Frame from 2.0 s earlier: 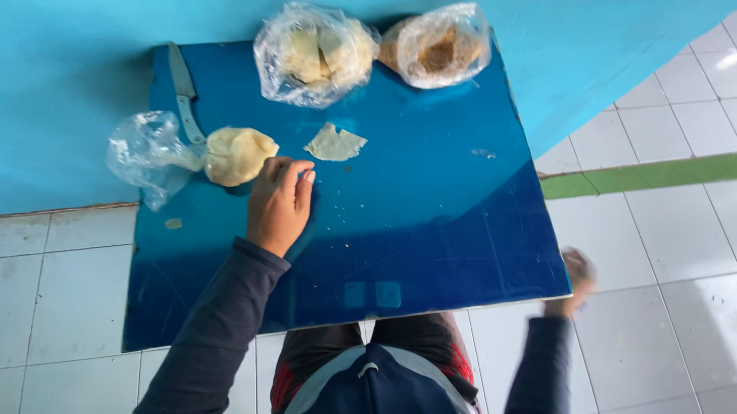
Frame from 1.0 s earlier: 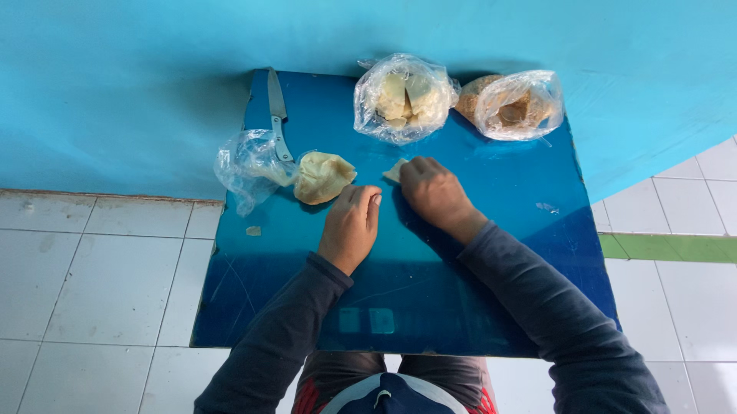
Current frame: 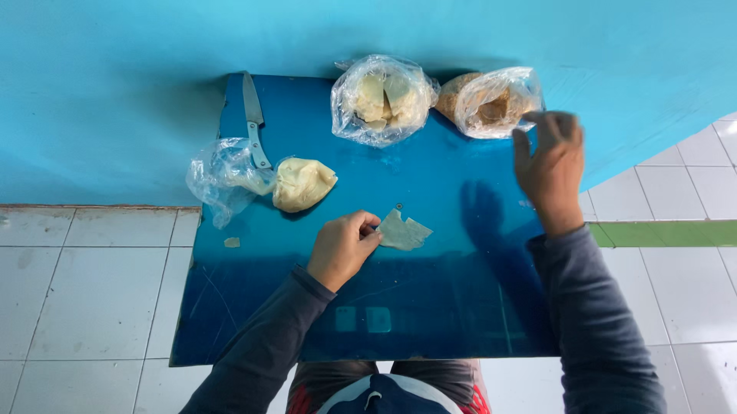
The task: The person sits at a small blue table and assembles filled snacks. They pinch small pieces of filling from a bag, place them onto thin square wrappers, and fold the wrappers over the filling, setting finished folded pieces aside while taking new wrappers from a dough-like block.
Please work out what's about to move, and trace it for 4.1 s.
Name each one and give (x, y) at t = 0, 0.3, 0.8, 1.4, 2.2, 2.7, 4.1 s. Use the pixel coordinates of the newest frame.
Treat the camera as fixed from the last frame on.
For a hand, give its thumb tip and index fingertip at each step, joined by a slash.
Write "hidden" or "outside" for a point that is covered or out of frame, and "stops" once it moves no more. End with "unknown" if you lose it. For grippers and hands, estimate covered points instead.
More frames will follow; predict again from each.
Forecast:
small clear plastic spoon: (525, 124) (511, 121) (510, 124) (511, 125) (430, 235) (429, 239) (520, 134)
left hand: (382, 234)/(377, 222) (384, 234)/(375, 228) (381, 236)/(371, 233) (376, 233)/(366, 224) (368, 233)/(360, 223) (369, 233)/(360, 224) (380, 231)/(374, 225)
right hand: (511, 136)/(518, 124) (513, 123)/(518, 119) (515, 123)/(513, 121) (521, 124)/(518, 121) (456, 239)/(451, 234) (457, 247)/(442, 234) (427, 240)/(426, 230)

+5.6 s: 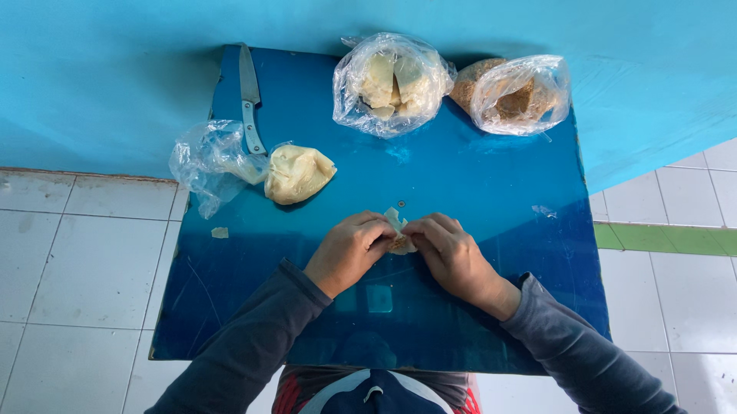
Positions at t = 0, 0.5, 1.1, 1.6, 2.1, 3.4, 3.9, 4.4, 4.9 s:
thin pastry wrapper with ragged edge: (398, 236) (394, 229) (394, 224) (393, 231) (392, 232) (389, 228) (386, 224) (391, 208) (385, 208)
left hand: (392, 245)/(392, 233) (391, 249)/(394, 235) (392, 250)/(390, 236) (394, 254)/(388, 246) (390, 237)/(380, 232) (385, 233)/(382, 229) (383, 224)/(380, 216) (376, 209)/(371, 204) (387, 219)/(382, 198)
right hand: (415, 238)/(409, 229) (405, 258)/(398, 239) (406, 253)/(400, 234) (403, 246)/(401, 238) (399, 255)/(396, 242) (396, 242)/(398, 233) (400, 244)/(394, 215) (391, 232)/(392, 187) (395, 212)/(394, 200)

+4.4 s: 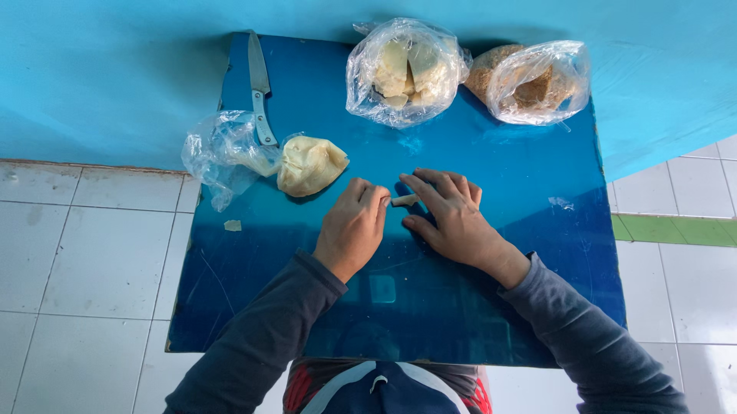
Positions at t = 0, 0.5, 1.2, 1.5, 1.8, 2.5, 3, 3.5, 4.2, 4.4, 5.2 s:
thin pastry wrapper with ragged edge: (403, 200) (397, 200) (392, 198) (321, 150) (331, 152) (334, 155) (335, 156) (354, 171) (367, 181) stops
left hand: (388, 201)/(383, 196) (399, 212)/(394, 190) (389, 197)/(385, 192) (321, 153)/(314, 148) (327, 154)/(320, 150) (334, 154)/(327, 151) (335, 155)/(326, 153) (349, 170)/(344, 164) (361, 184)/(341, 151) (362, 185)/(342, 153) (359, 184)/(361, 158)
right hand: (403, 224)/(404, 179) (407, 204)/(406, 192) (412, 194)/(403, 180) (376, 178)/(365, 159) (345, 167)/(353, 156) (358, 172)/(356, 156) (371, 178)/(355, 167) (389, 172)/(354, 167) (387, 183)/(377, 157) (375, 198)/(372, 176) (370, 199)/(378, 170)

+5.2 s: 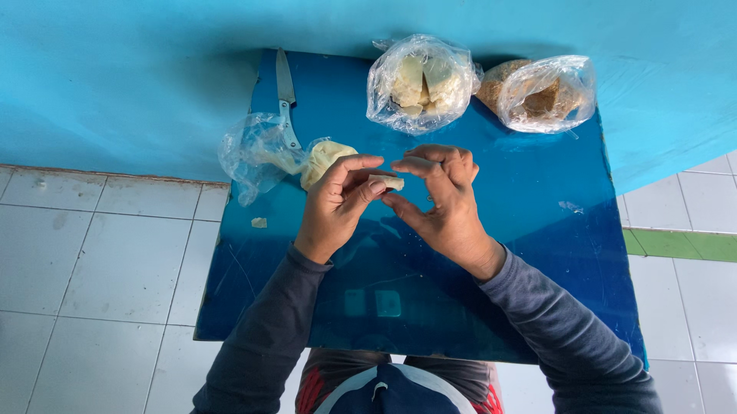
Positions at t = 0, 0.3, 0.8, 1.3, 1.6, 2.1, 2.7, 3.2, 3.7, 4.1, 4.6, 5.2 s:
thin pastry wrapper with ragged edge: (388, 182) (384, 181) (381, 183) outside hidden hidden hidden hidden hidden hidden hidden hidden
left hand: (377, 185)/(379, 161) (366, 178)/(378, 166) (367, 174)/(375, 176) (392, 195)/(383, 186) (385, 188)/(377, 181) (364, 176)/(361, 170) (290, 148)/(286, 142) (341, 152)/(341, 139) (346, 156)/(348, 138) (346, 156)/(346, 142) (348, 159)/(349, 145) (358, 162)/(359, 149)
right hand: (387, 200)/(396, 171) (390, 196)/(392, 177) (386, 197)/(386, 172) outside (599, 340)/(595, 337) (596, 322)/(594, 325) outside (414, 113)/(408, 97) (390, 102)/(397, 69) (399, 97)/(407, 72) (395, 75)/(404, 67) (427, 66)/(432, 62)

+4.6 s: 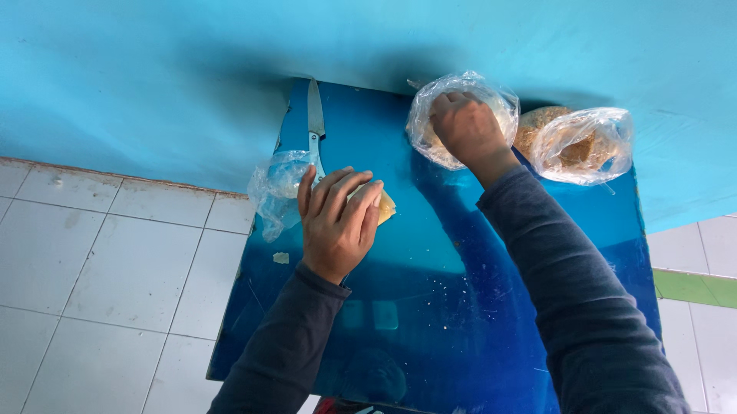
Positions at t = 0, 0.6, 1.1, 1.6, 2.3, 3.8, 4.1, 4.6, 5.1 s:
stack of pale pastry wrappers: hidden (471, 108) (438, 229) (436, 233) (432, 237) (428, 243) (401, 217) (379, 203) (387, 208)
thin pale pastry wrapper: hidden hidden hidden hidden hidden (460, 239) (492, 212) (445, 204) (441, 208)
left hand: (376, 197)/(379, 185) (386, 201)/(389, 188) (426, 247)/(444, 237) (423, 248)/(432, 234) (433, 261)/(431, 239) (423, 252)/(419, 241) (393, 223)/(390, 212) (367, 204)/(363, 195) (376, 211)/(372, 200)
right hand: (426, 111)/(436, 103) (461, 106)/(466, 102) (459, 247)/(463, 225) (445, 263)/(452, 239) (452, 258)/(446, 246) (458, 242)/(457, 233) (502, 206)/(501, 196) (442, 217)/(438, 211) (437, 227)/(434, 213)

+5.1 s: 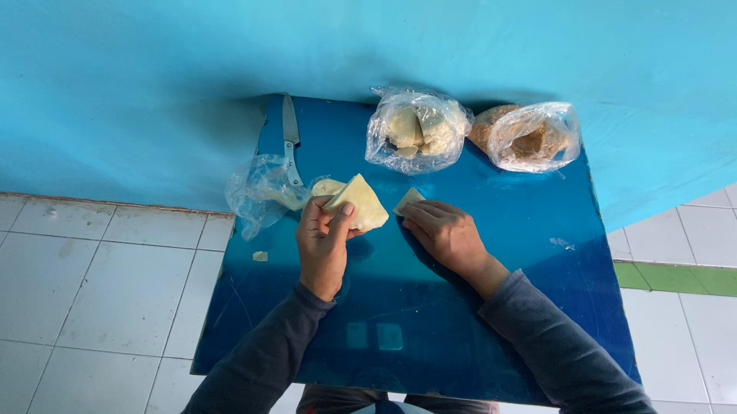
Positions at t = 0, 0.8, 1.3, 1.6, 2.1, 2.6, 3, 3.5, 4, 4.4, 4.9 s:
stack of pale pastry wrappers: (358, 205) (397, 224) (392, 227) (394, 231) (394, 234) (386, 229) (366, 215) (366, 216) (382, 221) (396, 224) (399, 237)
thin pale pastry wrapper: hidden hidden hidden hidden hidden (444, 203) (417, 202) stops
left hand: (348, 208)/(345, 199) (382, 229)/(394, 228) (393, 238)/(393, 231) (395, 244)/(392, 234) (399, 243)/(395, 233) (381, 230)/(378, 223) (356, 214)/(356, 207) (355, 215)/(354, 209) (372, 221)/(372, 217) (388, 238)/(395, 229) (394, 241)/(392, 235)
right hand: (408, 222)/(405, 209) (398, 251)/(406, 222) (408, 249)/(405, 226) (410, 246)/(406, 233) (412, 237)/(409, 231) (459, 191)/(453, 188) (422, 223)/(415, 207) (420, 235)/(405, 218) (430, 215)/(429, 200) (401, 246)/(408, 225) (423, 233)/(416, 229)

